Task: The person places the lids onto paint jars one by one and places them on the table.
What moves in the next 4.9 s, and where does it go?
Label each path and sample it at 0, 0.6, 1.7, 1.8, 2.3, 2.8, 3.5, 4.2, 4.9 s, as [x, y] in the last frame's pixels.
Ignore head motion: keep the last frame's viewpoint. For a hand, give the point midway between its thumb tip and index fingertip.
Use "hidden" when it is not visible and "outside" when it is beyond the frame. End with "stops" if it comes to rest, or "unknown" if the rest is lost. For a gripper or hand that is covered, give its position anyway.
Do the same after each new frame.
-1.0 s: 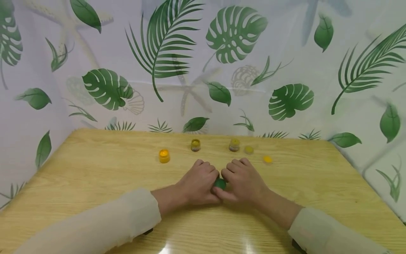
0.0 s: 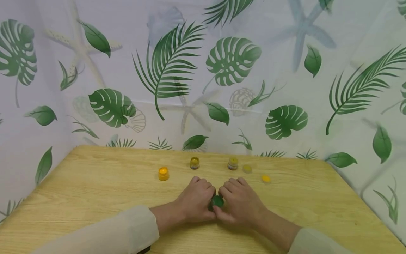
green paint jar: [217, 204] [217, 205] [171, 198] [164, 196] [126, 183] [120, 182] [113, 181] stops
green jar lid: [218, 201] [219, 203] [172, 195] [165, 192] [126, 179] [120, 178] [112, 177] stops
orange-yellow paint jar: [164, 174] [164, 174] [164, 174] [164, 174] [164, 174] [164, 174] [163, 172] [171, 178] [182, 184]
orange-yellow jar lid: [266, 179] [266, 179] [266, 179] [266, 179] [266, 179] [266, 179] [266, 178] [259, 178] [245, 181]
left hand: [220, 201] [220, 201] [181, 194] [175, 192] [140, 179] [139, 174] [172, 170] [179, 176] [189, 181]
right hand: [225, 197] [225, 198] [241, 193] [244, 193] [261, 180] [267, 175] [266, 176] [258, 176] [246, 180]

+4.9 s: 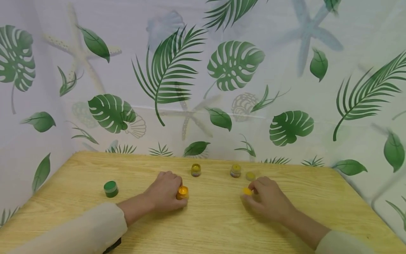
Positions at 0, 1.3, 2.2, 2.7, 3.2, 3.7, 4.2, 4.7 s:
orange-yellow paint jar: [183, 193] [206, 202] [207, 202] [207, 205] stops
orange-yellow jar lid: [248, 191] [219, 193] [209, 196] [208, 200] [209, 201] stops
left hand: [190, 189] [211, 197] [212, 196] [213, 198] stops
right hand: [249, 189] [224, 188] [214, 192] [215, 197] [215, 197] stops

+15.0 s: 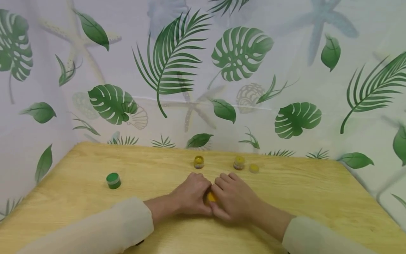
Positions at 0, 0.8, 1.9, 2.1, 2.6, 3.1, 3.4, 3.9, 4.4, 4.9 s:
orange-yellow paint jar: [210, 201] [212, 201] [153, 177] stops
orange-yellow jar lid: [212, 197] [213, 197] [153, 173] stops
olive-yellow paint jar: [199, 162] [199, 162] [199, 162] [199, 162] [199, 162] [199, 162] [198, 163] [190, 179] [168, 206] [206, 206]
olive-yellow jar lid: [254, 168] [254, 168] [254, 168] [254, 168] [255, 169] [253, 170] [251, 172] [249, 178] [246, 206] [224, 202]
left hand: [216, 196] [216, 197] [166, 171] [178, 166] [200, 163] [204, 162] [203, 163] [196, 178] [179, 199] [208, 202]
right hand: [219, 192] [220, 192] [260, 166] [260, 166] [259, 168] [257, 170] [256, 170] [252, 177] [248, 200] [231, 197]

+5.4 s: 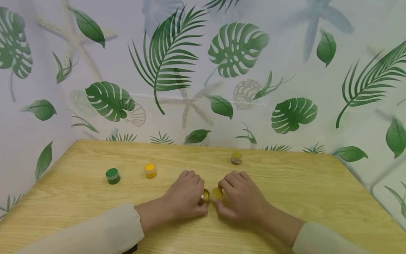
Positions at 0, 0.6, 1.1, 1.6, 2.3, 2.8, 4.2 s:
olive-yellow paint jar: [205, 197] [209, 199] [210, 201] [212, 205] stops
olive-yellow jar lid: [217, 193] [212, 194] [212, 198] [214, 202] stops
left hand: [207, 194] [210, 195] [213, 198] [215, 201] [216, 200] [216, 198] [219, 199]
right hand: [224, 190] [220, 190] [217, 193] [219, 198] [221, 196] stops

